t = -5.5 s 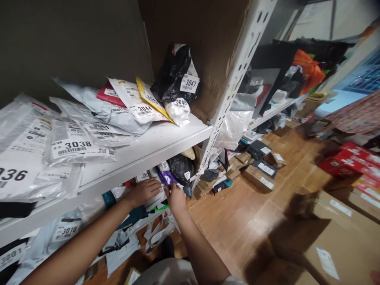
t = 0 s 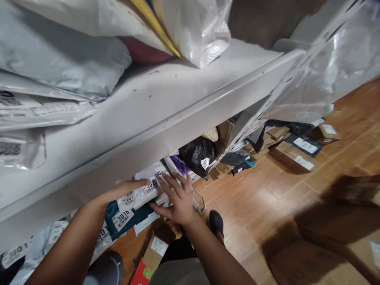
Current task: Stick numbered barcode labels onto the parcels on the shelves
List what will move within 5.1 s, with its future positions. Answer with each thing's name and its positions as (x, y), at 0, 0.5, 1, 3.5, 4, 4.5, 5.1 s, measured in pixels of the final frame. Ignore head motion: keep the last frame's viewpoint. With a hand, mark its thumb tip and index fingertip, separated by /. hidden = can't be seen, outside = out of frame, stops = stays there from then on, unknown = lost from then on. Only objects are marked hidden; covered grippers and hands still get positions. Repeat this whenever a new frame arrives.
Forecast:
strip of numbered barcode labels: hidden (175, 214) (175, 214) (175, 214) (175, 214) (195, 221) hidden
white parcel labelled 3022: hidden (155, 170) (141, 187) (151, 216) stops
small off-white parcel: (171, 168) (171, 163) (171, 165) (165, 157) stops
right hand: (155, 199)/(158, 179) (167, 167)/(170, 155) (171, 169)/(172, 154) (232, 234)/(223, 224) (212, 216)/(208, 212) (212, 208)/(211, 206) outside

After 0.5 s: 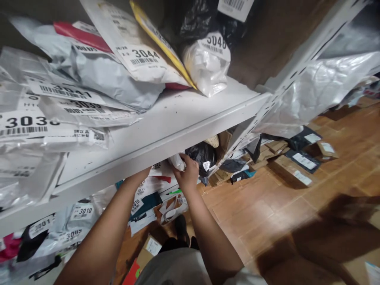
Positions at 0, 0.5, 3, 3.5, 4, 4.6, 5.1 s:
strip of numbered barcode labels: (173, 207) (173, 207) (173, 207) (173, 207) (193, 219) hidden hidden
white parcel labelled 3022: (161, 169) (149, 181) (155, 208) stops
left hand: (156, 158)/(153, 157) (139, 173)/(137, 174) (158, 256)/(159, 248) unknown
right hand: (174, 165)/(178, 155) (178, 167)/(180, 154) (226, 233)/(218, 224) (209, 221)/(205, 216) (209, 212)/(208, 211) outside outside

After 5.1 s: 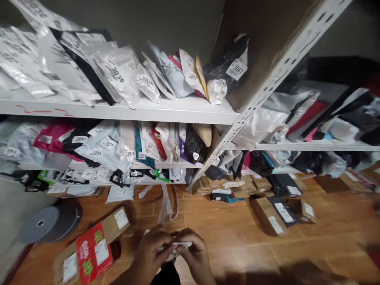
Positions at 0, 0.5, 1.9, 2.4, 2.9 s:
strip of numbered barcode labels: (177, 247) (172, 204) (150, 191) (142, 195) (141, 190)
left hand: (176, 242)/(176, 248) (139, 172)/(138, 172) unknown
right hand: (177, 245)/(177, 243) (171, 189)/(171, 194) (150, 173)/(149, 175) (134, 182)/(139, 180) (138, 174)/(140, 176)

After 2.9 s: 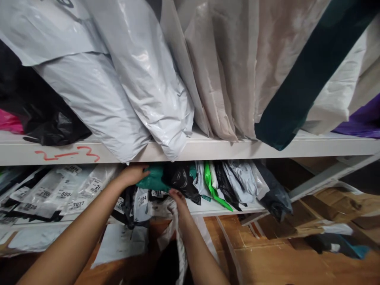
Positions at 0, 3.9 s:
strip of numbered barcode labels: (176, 234) (185, 227)
right hand: (170, 189)/(172, 194) (172, 186)/(172, 182)

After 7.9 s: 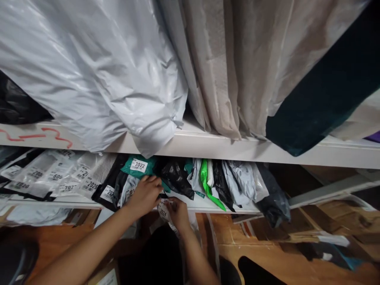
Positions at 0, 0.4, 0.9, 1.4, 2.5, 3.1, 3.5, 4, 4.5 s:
strip of numbered barcode labels: (167, 215) (174, 223) (184, 211) (194, 207) (189, 211) (179, 203) (168, 205) (161, 190) (160, 190)
left hand: (159, 190)/(161, 189) (155, 176)/(158, 173) (157, 174)/(161, 172) (158, 172)/(166, 160) (170, 174)/(165, 167) (172, 172)/(165, 165) (169, 194)/(165, 200) (161, 175)/(161, 177) (159, 174)/(156, 178)
right hand: (166, 201)/(163, 201) (172, 200)/(173, 203) (201, 183)/(185, 177) (209, 184)/(196, 181) (191, 201)/(188, 197) (182, 195)/(179, 193) (171, 198)/(171, 194) (162, 185)/(162, 181) (161, 183)/(158, 190)

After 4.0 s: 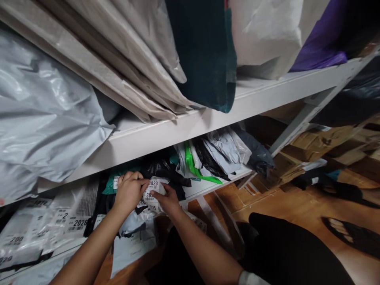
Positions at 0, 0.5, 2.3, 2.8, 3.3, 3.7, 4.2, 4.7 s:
strip of numbered barcode labels: (154, 196) (153, 196) (171, 181) (184, 182) (192, 186) (193, 186) (193, 186) (179, 189)
crinkled black plastic mailer: (165, 173) (165, 173) hidden hidden (161, 186) (161, 185) (160, 186) (153, 185)
right hand: (151, 190)/(153, 187) (150, 190)/(152, 196) (171, 172)/(175, 173) (186, 164)/(185, 164) (204, 158)/(200, 158) (205, 157)/(203, 156) (206, 156)/(202, 158) (178, 175)/(176, 173)

